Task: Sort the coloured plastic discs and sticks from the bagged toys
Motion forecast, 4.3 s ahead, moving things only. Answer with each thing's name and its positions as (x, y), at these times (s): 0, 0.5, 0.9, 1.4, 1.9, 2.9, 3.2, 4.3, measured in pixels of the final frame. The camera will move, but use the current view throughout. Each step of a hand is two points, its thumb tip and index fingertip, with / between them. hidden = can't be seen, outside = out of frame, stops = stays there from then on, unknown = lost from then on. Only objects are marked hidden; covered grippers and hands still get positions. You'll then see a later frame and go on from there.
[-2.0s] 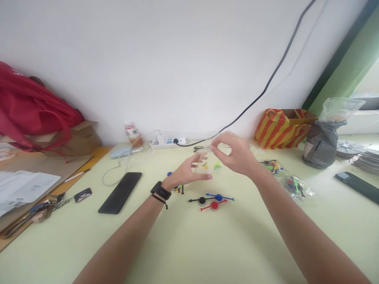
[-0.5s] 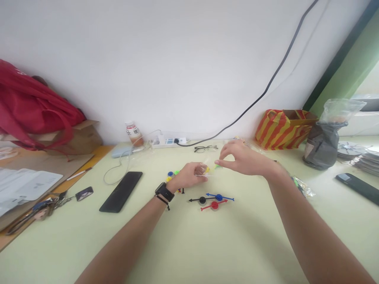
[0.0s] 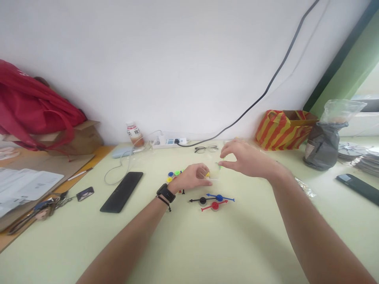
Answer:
clear plastic bag with toy spinners: (211, 166) (211, 160) (205, 163) (206, 168) (205, 169) (202, 171) (204, 171) (205, 172)
black arrow spinner: (203, 200) (203, 200) (203, 200) (203, 200) (203, 200) (208, 166) (213, 150) (206, 174)
left hand: (213, 185)/(210, 175) (213, 178)/(210, 171) (213, 173)/(201, 174) (215, 177)/(215, 169) (213, 176)/(211, 172) (211, 181)/(209, 170) (213, 182)/(211, 169) (216, 181)/(211, 177)
right hand: (221, 163)/(223, 161) (224, 151)/(223, 159) (209, 153)/(211, 167) (218, 163)/(215, 168) (216, 161)/(215, 163) (222, 162)/(222, 164) (225, 149)/(224, 151) (215, 172)/(220, 174)

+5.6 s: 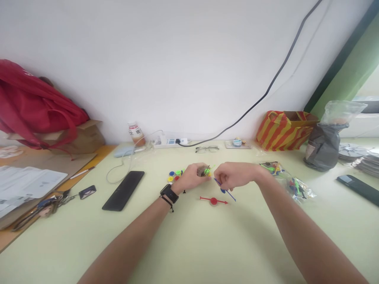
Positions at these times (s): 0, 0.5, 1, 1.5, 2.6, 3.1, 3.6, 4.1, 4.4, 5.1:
clear plastic bag with toy spinners: (205, 170) (206, 171) (206, 171) (207, 169) (208, 166) (210, 160) (207, 167) stops
black arrow spinner: (203, 173) (204, 174) (203, 174) (202, 173) (202, 170) (206, 163) (205, 169) (202, 169) (202, 171) hidden
blue arrow spinner: (223, 189) (221, 145) (216, 155) (217, 167) (212, 166) (212, 159) (209, 170) (210, 174) stops
red arrow spinner: (214, 201) (214, 201) (214, 201) (214, 201) (214, 201) (214, 201) (214, 201) (214, 201) (212, 201) (213, 160)
left hand: (213, 178)/(210, 174) (213, 180)/(211, 173) (212, 179)/(211, 173) (210, 179)/(209, 176) (212, 175)/(212, 168) (214, 181)/(212, 169) (213, 179)/(208, 157) (214, 177)/(211, 161) (212, 178)/(210, 164) (213, 178)/(212, 170)
right hand: (226, 191)/(225, 189) (222, 142)/(222, 142) (221, 150)/(215, 149) (221, 158)/(216, 163) (221, 157)/(220, 161) (225, 148)/(220, 151) (221, 157)/(217, 160) (217, 155)/(214, 154) (217, 203)/(211, 199) (217, 161)/(216, 158)

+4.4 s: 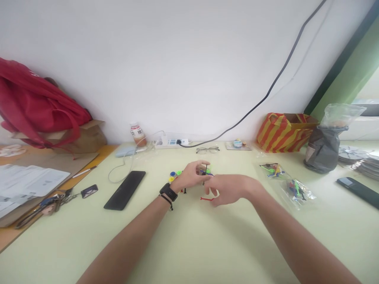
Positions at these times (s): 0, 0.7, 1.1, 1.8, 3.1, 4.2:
clear plastic bag with toy spinners: (206, 170) (208, 169) (209, 168) (210, 171) (212, 170) (214, 164)
red arrow spinner: (213, 200) (216, 160) (215, 157) (219, 151) (218, 168) (219, 167)
left hand: (213, 178)/(211, 164) (214, 179)/(213, 171) (218, 176)/(215, 160) (211, 168)/(208, 168) (209, 165)/(210, 172) (207, 160)/(209, 153)
right hand: (217, 203)/(211, 199) (218, 161)/(218, 158) (219, 153)/(218, 155) (231, 149)/(224, 150) (226, 162)/(218, 165) (226, 156)/(223, 160)

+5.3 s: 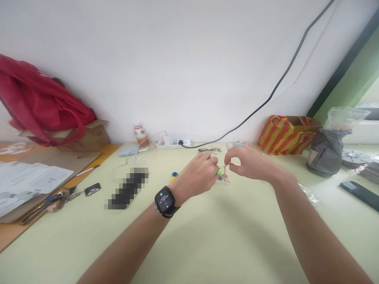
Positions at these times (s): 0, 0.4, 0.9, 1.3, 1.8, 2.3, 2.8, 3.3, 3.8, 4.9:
clear plastic bag with toy spinners: (221, 171) (222, 175) (221, 177) (217, 177) (214, 162) (217, 167) (212, 207) (211, 215) (210, 213) (209, 211)
black arrow spinner: hidden hidden hidden hidden hidden (210, 172) (205, 212) (203, 215) (203, 212) (203, 211)
blue arrow spinner: (220, 178) (220, 180) (219, 181) (218, 183) (213, 170) (218, 175) (212, 217) (210, 220) (209, 217) (209, 216)
red arrow spinner: (225, 176) (225, 177) (224, 179) (224, 180) (219, 168) (225, 170) (220, 216) (218, 219) (217, 217) (217, 214)
left hand: (218, 174)/(215, 175) (223, 177)/(216, 177) (219, 176)/(218, 177) (210, 167)/(215, 171) (212, 153)/(211, 144) (216, 154)/(216, 155) (212, 188)/(209, 189) (202, 188)/(203, 184) (204, 189)/(201, 178) (199, 185)/(202, 183)
right hand: (235, 166)/(228, 168) (226, 175)/(221, 172) (224, 178)/(221, 180) (228, 179)/(224, 180) (227, 160)/(219, 157) (226, 148)/(225, 124) (220, 187)/(217, 180) (223, 188)/(218, 187) (220, 190)/(217, 182) (222, 190)/(218, 188)

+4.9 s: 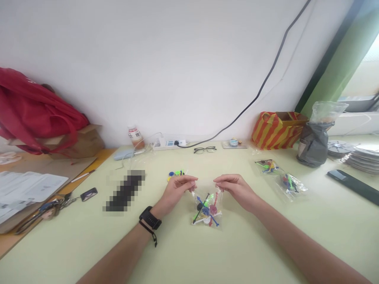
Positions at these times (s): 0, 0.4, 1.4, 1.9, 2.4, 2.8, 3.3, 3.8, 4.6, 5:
clear plastic bag with toy spinners: (206, 207) (206, 206) (206, 203) (207, 201) (205, 199) (206, 199) (206, 206) (208, 212) (235, 178) (246, 165)
black arrow spinner: (200, 207) (199, 206) (199, 203) (200, 200) (199, 198) (200, 198) (199, 204) (201, 209) hidden hidden
blue arrow spinner: (206, 211) (205, 209) (205, 206) (206, 205) (204, 201) (206, 201) (206, 206) (208, 213) hidden hidden
red arrow spinner: (214, 209) (213, 208) (212, 204) (213, 202) (211, 199) (212, 199) (213, 205) (216, 213) hidden hidden
left hand: (196, 182)/(198, 180) (198, 185)/(197, 180) (198, 185)/(197, 180) (197, 184)/(197, 182) (199, 185)/(199, 181) (199, 185)/(199, 183) (202, 189)/(204, 184) (208, 195)/(206, 201) (190, 186)/(191, 173) (192, 188)/(192, 176)
right hand: (217, 185)/(214, 184) (217, 186)/(214, 187) (217, 185)/(215, 184) (217, 183)/(216, 182) (216, 184)/(214, 181) (217, 184)/(214, 185) (213, 190)/(212, 194) (210, 197)/(214, 202) (235, 172)/(230, 176) (233, 176)/(232, 165)

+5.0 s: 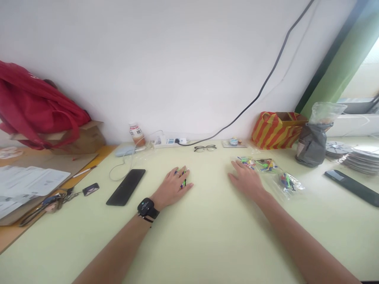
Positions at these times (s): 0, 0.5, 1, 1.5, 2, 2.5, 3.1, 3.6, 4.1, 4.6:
white plastic disc: hidden hidden hidden (183, 185) (191, 185) (202, 194) (200, 194) (202, 190) (203, 193) (205, 191)
white plastic stick: hidden hidden (206, 195) (212, 187) (212, 185) (212, 182) (209, 192) (204, 194) (205, 196) (208, 191)
black plastic disc: hidden hidden (193, 192) (193, 179) stops
black plastic stick: (185, 182) (197, 188) (210, 194) (217, 187) (222, 183) hidden hidden hidden hidden hidden
bunch of coloured plastic sticks: (182, 175) (199, 190) (203, 185) (206, 181) stops
left hand: (192, 185)/(192, 173) (205, 197)/(212, 185) (201, 193)/(207, 182) (192, 182)/(194, 173) (200, 187)/(200, 179) (205, 199)/(204, 196) (207, 203)/(207, 189) (205, 195)/(208, 189) (206, 196)/(209, 194) (205, 195)/(209, 193)
right hand: (232, 174)/(232, 164) (208, 196)/(202, 189) (212, 191)/(209, 190) (223, 185)/(218, 187) (219, 182)/(219, 184) (220, 181)/(218, 183) (215, 188)/(215, 189) (209, 195)/(211, 198) (210, 194)/(210, 197) (211, 192)/(211, 193)

